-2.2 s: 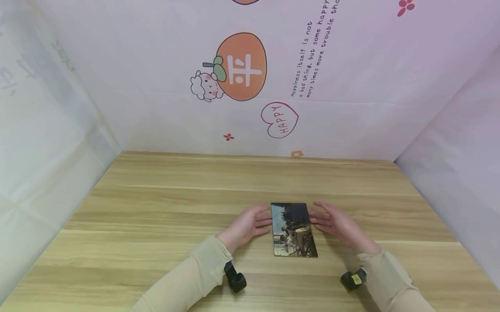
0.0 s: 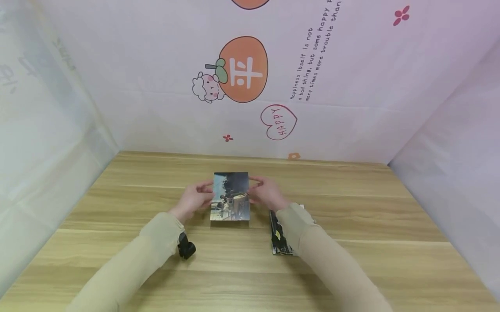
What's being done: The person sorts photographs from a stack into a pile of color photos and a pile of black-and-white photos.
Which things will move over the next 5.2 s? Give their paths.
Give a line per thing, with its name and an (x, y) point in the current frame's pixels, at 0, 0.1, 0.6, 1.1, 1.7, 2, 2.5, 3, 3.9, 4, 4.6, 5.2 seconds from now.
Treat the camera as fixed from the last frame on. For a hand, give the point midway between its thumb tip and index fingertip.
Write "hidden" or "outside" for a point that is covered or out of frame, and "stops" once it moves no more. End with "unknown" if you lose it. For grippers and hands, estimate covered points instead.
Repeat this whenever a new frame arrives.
left hand: (219, 189) (218, 186) (221, 182) (222, 185) (223, 188) (223, 187) (225, 181) (233, 181) (250, 197) (252, 200) (264, 214) (277, 223)
right hand: (253, 185) (251, 183) (252, 179) (249, 183) (250, 184) (251, 184) (253, 177) (259, 176) (274, 192) (278, 195) (298, 208) (314, 214)

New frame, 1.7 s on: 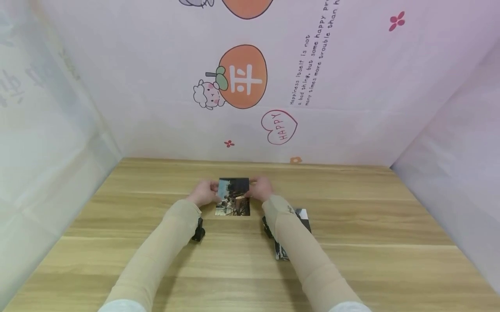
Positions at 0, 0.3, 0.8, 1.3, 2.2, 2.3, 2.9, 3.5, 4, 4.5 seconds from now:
left hand: (225, 192) (225, 192) (226, 186) (234, 186) (251, 201) (254, 204) (266, 218) (279, 227) (281, 228) (282, 234)
right hand: (252, 188) (252, 188) (255, 182) (261, 180) (275, 196) (279, 199) (300, 212) (316, 218) (319, 222) (317, 227)

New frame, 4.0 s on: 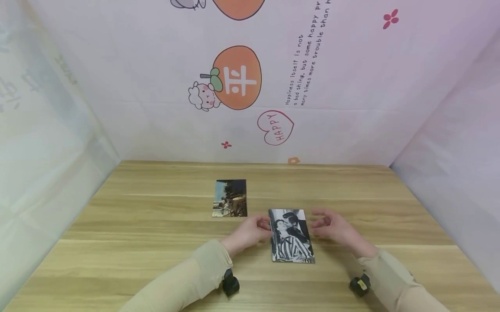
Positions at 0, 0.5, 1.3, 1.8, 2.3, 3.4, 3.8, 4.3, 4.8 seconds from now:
black-and-white photo of couple with striped shirt: (291, 236) (291, 236) (291, 236) (291, 234) (293, 231) (285, 220) (272, 218) (253, 216) (227, 213)
left hand: (278, 229) (279, 235) (279, 237) (279, 235) (280, 226) (270, 216) (257, 214) (238, 213) (213, 210)
right hand: (316, 222) (314, 227) (310, 231) (309, 230) (312, 226) (307, 215) (296, 212) (276, 210) (251, 206)

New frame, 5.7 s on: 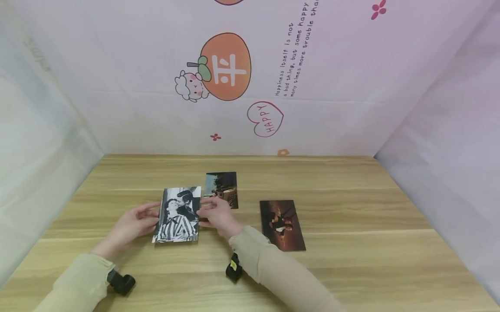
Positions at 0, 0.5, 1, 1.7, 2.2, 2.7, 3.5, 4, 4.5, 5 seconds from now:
left hand: (165, 213) (160, 216) (161, 218) (157, 217) (167, 206) (184, 206) (203, 203) (228, 201) (245, 202) (254, 204)
right hand: (203, 207) (199, 213) (200, 216) (198, 215) (203, 207) (212, 202) (256, 198) (281, 199) (299, 201) (305, 205)

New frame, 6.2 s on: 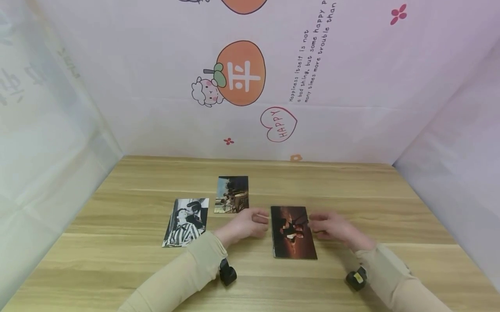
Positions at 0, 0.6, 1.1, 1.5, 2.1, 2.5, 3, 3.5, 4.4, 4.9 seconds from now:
dark red color photo of couple at sunset: (293, 232) (293, 232) (293, 232) (294, 231) (294, 231) (297, 229) (295, 226) (290, 224) (273, 218) (259, 213)
left hand: (274, 222) (276, 222) (277, 223) (278, 222) (278, 223) (278, 222) (276, 218) (274, 215) (258, 210) (245, 205)
right hand: (315, 222) (313, 223) (314, 222) (314, 221) (314, 221) (316, 219) (313, 215) (308, 213) (295, 209) (281, 203)

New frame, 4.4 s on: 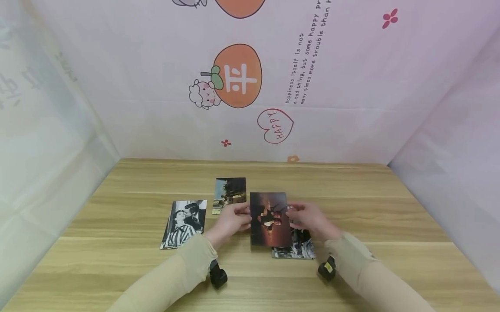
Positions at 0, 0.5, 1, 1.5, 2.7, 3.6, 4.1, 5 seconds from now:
dark red color photo of couple at sunset: (270, 218) (257, 213) (244, 201) (232, 194) stops
left hand: (256, 211) (243, 206) (229, 196) (220, 188) (218, 190) (217, 189) (220, 185) (246, 198)
right hand: (292, 209) (279, 203) (265, 191) (253, 185) (250, 189) (251, 187) (252, 185) (271, 196)

